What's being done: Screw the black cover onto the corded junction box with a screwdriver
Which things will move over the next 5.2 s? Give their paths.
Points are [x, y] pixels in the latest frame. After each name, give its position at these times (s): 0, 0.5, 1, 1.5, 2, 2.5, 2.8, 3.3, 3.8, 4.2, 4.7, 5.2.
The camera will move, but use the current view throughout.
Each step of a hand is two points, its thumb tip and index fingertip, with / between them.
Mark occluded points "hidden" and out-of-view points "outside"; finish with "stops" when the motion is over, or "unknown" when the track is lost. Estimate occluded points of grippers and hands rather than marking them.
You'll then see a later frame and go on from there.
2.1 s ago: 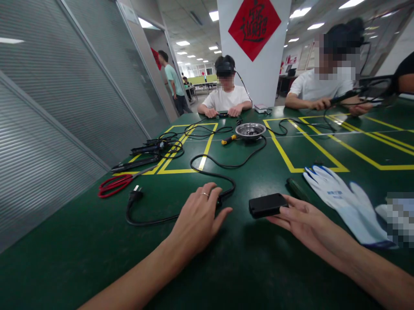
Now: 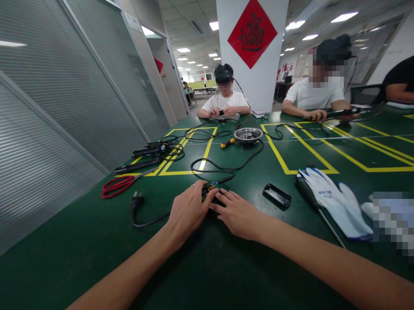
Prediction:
black plastic cover: [277, 195] [277, 195] [277, 195] [277, 195] [277, 195] [278, 195] [280, 188] [250, 217] [241, 222] [244, 223] [244, 226] [246, 226]
black junction box base shell: hidden [244, 214] [246, 221] [246, 224] [248, 227] [247, 227] [247, 224] [239, 220] [248, 225] [252, 226] [248, 232] [250, 232]
corded circuit board: [209, 189] [216, 193] [242, 222] [245, 226] [245, 226] [245, 226] [245, 225] [234, 220] hidden hidden hidden hidden
green-handled screwdriver: [318, 208] [318, 208] [318, 208] [318, 208] [318, 208] [318, 208] [318, 208] [318, 208] [320, 212] [321, 215] [323, 219] [320, 191]
left hand: [214, 190]/[207, 186] [222, 197]/[214, 191] [249, 236]/[240, 217] [240, 239]/[248, 219] [239, 238]/[250, 221] [240, 239]/[250, 221] [245, 241]/[250, 212] [247, 237]/[246, 202] [244, 236]/[251, 207] [252, 238]/[257, 215] [248, 241]/[256, 212] [254, 247]/[256, 208]
right hand: [218, 218]/[209, 206] [254, 230]/[254, 224] [264, 221]/[253, 212] [269, 226]/[259, 225] [268, 216]/[262, 204] [280, 200]/[279, 186] [280, 195]/[284, 179] [261, 232]/[254, 207] [287, 191]/[282, 184] [286, 188]/[282, 182] [301, 196]/[310, 195] [326, 167]/[316, 175]

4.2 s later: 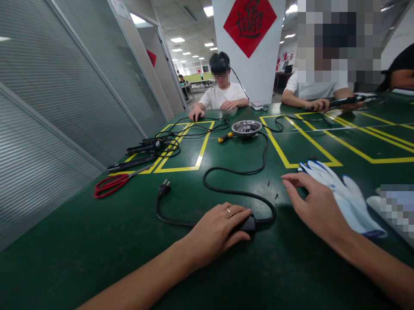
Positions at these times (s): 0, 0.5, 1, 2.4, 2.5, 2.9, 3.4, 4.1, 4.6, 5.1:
green-handled screwdriver: [324, 211] [326, 215] [325, 186] [329, 184] [327, 187] [326, 189] [321, 188] [351, 181] [344, 182] [322, 191]
small black screw: [268, 183] [268, 183] [268, 183] [254, 208] [251, 212] [252, 215] [251, 213] hidden hidden hidden
small black screw: [276, 196] [276, 196] [276, 196] [276, 196] [276, 196] [276, 196] [276, 196] [276, 196] [276, 196] [242, 210]
left hand: [251, 237]/[255, 213] [246, 240]/[255, 210] [253, 247]/[255, 206] [245, 238]/[253, 220] [245, 238]/[252, 220] [245, 238]/[253, 221] [246, 238]/[252, 218] [248, 246]/[251, 214] [235, 237]/[243, 210] [238, 234]/[239, 209]
right hand: [287, 183]/[283, 177] [302, 191]/[312, 189] [332, 159]/[319, 168] [340, 168]/[345, 170] [339, 170]/[341, 174] [336, 170]/[337, 177] [331, 171]/[330, 177] [367, 161]/[372, 165] [363, 163]/[366, 166] [342, 173]/[336, 179]

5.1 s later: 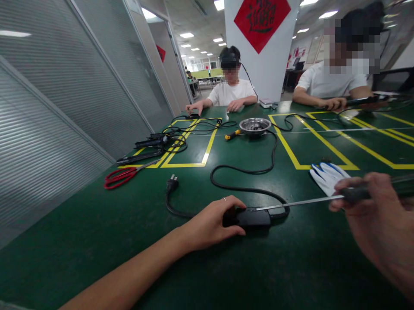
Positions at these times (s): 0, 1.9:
black plastic cover: [252, 217] [268, 213]
black junction box base shell: [254, 226] [273, 221]
left hand: [246, 235]/[247, 210] [250, 233]/[270, 220]
right hand: [367, 177]/[358, 184] [389, 175]/[372, 179]

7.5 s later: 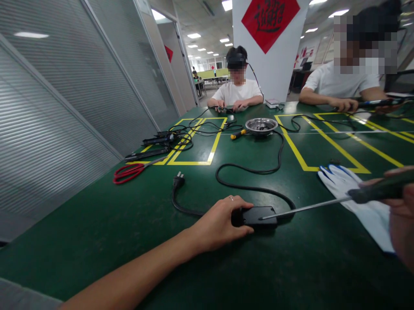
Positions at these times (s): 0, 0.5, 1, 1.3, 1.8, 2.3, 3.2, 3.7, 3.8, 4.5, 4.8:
black plastic cover: [259, 215] [258, 216] [258, 216] [255, 209] [218, 189] [217, 187] [219, 183] [258, 225] [259, 225] [303, 200] [298, 192]
black junction box base shell: [261, 226] [260, 227] [260, 226] [259, 218] [222, 196] hidden hidden [224, 196] stops
green-handled screwdriver: hidden hidden [343, 196] [351, 211] [339, 211] stops
left hand: [253, 234]/[256, 208] [253, 233]/[256, 209] [252, 233]/[256, 208] [254, 223]/[257, 200] [220, 198]/[216, 191] [224, 192]/[221, 182] [227, 190]/[221, 178] [271, 245]/[264, 217] [271, 247]/[265, 218] [228, 195]/[221, 182] [225, 187]/[218, 180]

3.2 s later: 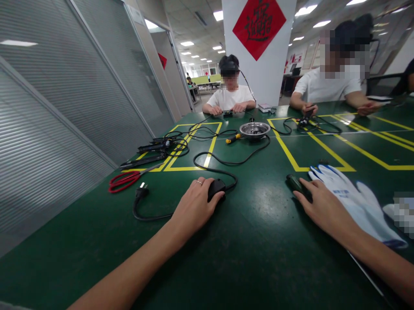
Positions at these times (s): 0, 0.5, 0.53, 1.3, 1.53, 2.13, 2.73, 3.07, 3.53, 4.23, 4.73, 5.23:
black plastic cover: [215, 187] [254, 224] [254, 224] [295, 199] [290, 192] [277, 189] [277, 189] [277, 189] [277, 189] [277, 189] [285, 195] [284, 186]
black junction box base shell: hidden [221, 199] [221, 199] [221, 199] [221, 199] [221, 199] [252, 225] [251, 226] [252, 229] [250, 229] [247, 228] [244, 229]
corded circuit board: hidden [212, 196] [212, 196] [219, 195] [215, 189] [210, 183] [224, 193] [250, 220] [252, 222] [251, 224] [247, 222] [245, 222]
left hand: [223, 193]/[218, 182] [266, 243]/[259, 217] [266, 244]/[260, 217] [225, 198]/[218, 186] [222, 191]/[215, 183] [218, 184]/[211, 179] [231, 198]/[224, 187] [259, 236]/[252, 215] [244, 235]/[255, 215] [252, 239]/[260, 209] [247, 234]/[254, 210] [244, 214]/[247, 200]
right hand: [296, 191]/[299, 178] [267, 238]/[255, 212] [267, 237]/[255, 212] [299, 189]/[284, 191] [290, 177]/[280, 180] [247, 200]/[240, 183] [266, 237]/[258, 225] [275, 221]/[263, 212] [278, 224]/[263, 217] [273, 221]/[261, 216] [288, 203]/[282, 194] [288, 200]/[288, 181]

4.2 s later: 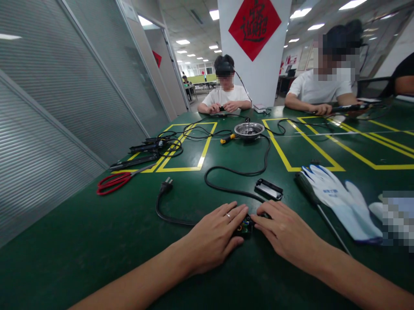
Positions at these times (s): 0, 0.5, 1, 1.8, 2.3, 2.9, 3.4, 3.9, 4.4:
black plastic cover: [268, 190] [277, 196] [276, 187] [233, 222] [237, 220] stops
green-handled screwdriver: [318, 204] [318, 204] [318, 204] [318, 204] [319, 197] [321, 190] [312, 174] [303, 176] [318, 186]
small black screw: hidden hidden hidden [263, 180] [263, 180] [263, 180] [262, 175] [255, 177] [246, 202]
left hand: [244, 240]/[252, 210] [239, 235]/[247, 211] [235, 216]/[239, 202] [234, 234]/[245, 208] [241, 235]/[246, 213] [247, 241]/[246, 203] [241, 231]/[247, 206] [241, 229]/[246, 205] [242, 233]/[248, 218]
right hand: [265, 222]/[254, 217] [281, 204]/[275, 194] [280, 201]/[280, 182] [280, 206]/[276, 195] [289, 192]/[289, 182] [314, 171]/[313, 171] [322, 172]/[325, 167] [315, 175]/[314, 169] [331, 177]/[329, 175]

